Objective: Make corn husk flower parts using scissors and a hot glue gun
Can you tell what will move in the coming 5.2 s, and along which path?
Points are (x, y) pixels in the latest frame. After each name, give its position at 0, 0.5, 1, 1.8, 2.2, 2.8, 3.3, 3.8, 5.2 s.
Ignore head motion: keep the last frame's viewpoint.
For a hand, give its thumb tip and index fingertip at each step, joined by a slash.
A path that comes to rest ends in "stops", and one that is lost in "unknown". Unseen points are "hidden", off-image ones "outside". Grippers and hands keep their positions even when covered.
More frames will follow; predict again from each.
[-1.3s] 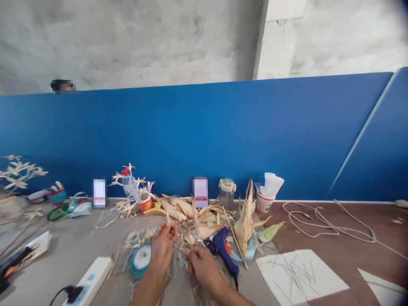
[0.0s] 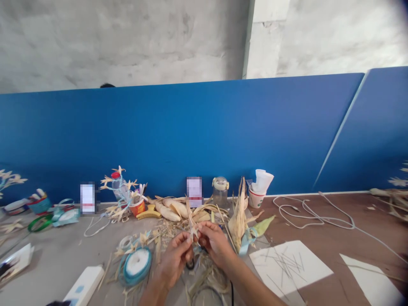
small corn husk flower piece: (193, 232) (189, 232) (180, 233) (185, 233) (187, 232) (188, 232) (190, 233) (192, 234) (194, 235)
left hand: (191, 236)/(192, 243) (187, 235)/(186, 242) (184, 237)/(181, 242) (187, 232)/(186, 238) (187, 232)/(187, 237) (188, 231)/(188, 237) (189, 232)/(190, 238) (194, 234)/(193, 243) (194, 236)/(195, 236)
right hand: (198, 228)/(199, 231) (196, 229)/(196, 232) (199, 227)/(201, 229) (196, 244)/(197, 248) (196, 243)/(193, 246) (198, 246)/(193, 249) (197, 239)/(194, 242) (195, 235)/(194, 238) (201, 227)/(205, 233)

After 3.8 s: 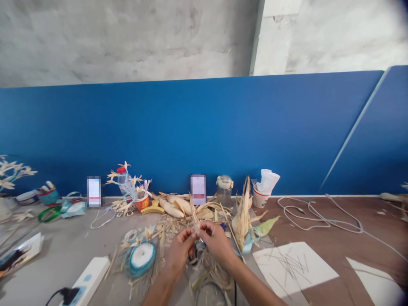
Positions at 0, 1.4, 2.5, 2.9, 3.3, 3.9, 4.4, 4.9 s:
left hand: (198, 231)/(197, 239) (199, 232)/(199, 232) stops
right hand: (199, 232)/(198, 234) (205, 224)/(209, 230) (204, 225)/(209, 232) (204, 226)/(208, 232) stops

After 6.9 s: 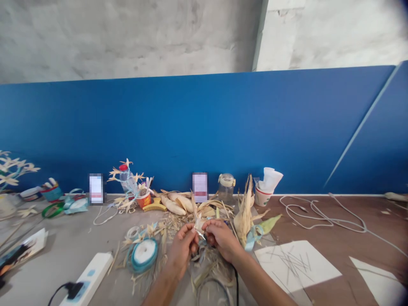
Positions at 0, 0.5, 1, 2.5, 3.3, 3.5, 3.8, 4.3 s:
right hand: (207, 230)/(204, 229) (200, 229)/(203, 232) (205, 229)/(207, 232) (201, 234)/(201, 236) (203, 237)/(198, 239) (203, 236)/(199, 237) (207, 230)/(206, 231) (206, 230)/(206, 232)

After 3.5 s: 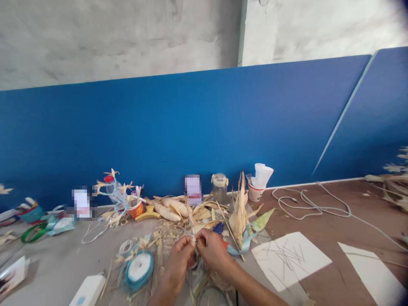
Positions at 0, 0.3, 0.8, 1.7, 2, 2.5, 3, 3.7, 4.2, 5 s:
small corn husk flower piece: (194, 238) (194, 238) (191, 236) (193, 236) (193, 235) (197, 235) (197, 234) (196, 234) (190, 232) (185, 227)
left hand: (196, 239)/(194, 249) (197, 240)/(192, 250) (192, 235)/(189, 241) unknown
right hand: (200, 242)/(195, 244) (203, 235)/(202, 236) (201, 236)/(202, 238) (196, 238)/(197, 239) (201, 232)/(202, 236) (201, 230)/(201, 234) (199, 231)/(200, 236) (200, 228)/(200, 233) (198, 241)/(195, 239) (202, 263)/(194, 266)

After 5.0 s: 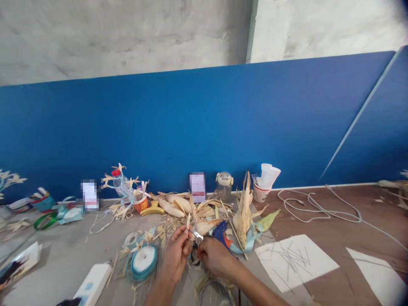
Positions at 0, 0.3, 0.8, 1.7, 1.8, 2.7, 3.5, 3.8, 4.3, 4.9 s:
blue hot glue gun: (221, 235) (221, 235) (221, 240) (215, 236) (217, 234) (237, 205) (193, 234) (193, 234) (189, 238) (190, 237)
right hand: (205, 259)/(197, 262) (204, 255)/(197, 258) (225, 243)/(226, 232) (228, 240)/(223, 224) (229, 238)/(225, 224) (234, 204)/(233, 200) (204, 236)/(200, 228) stops

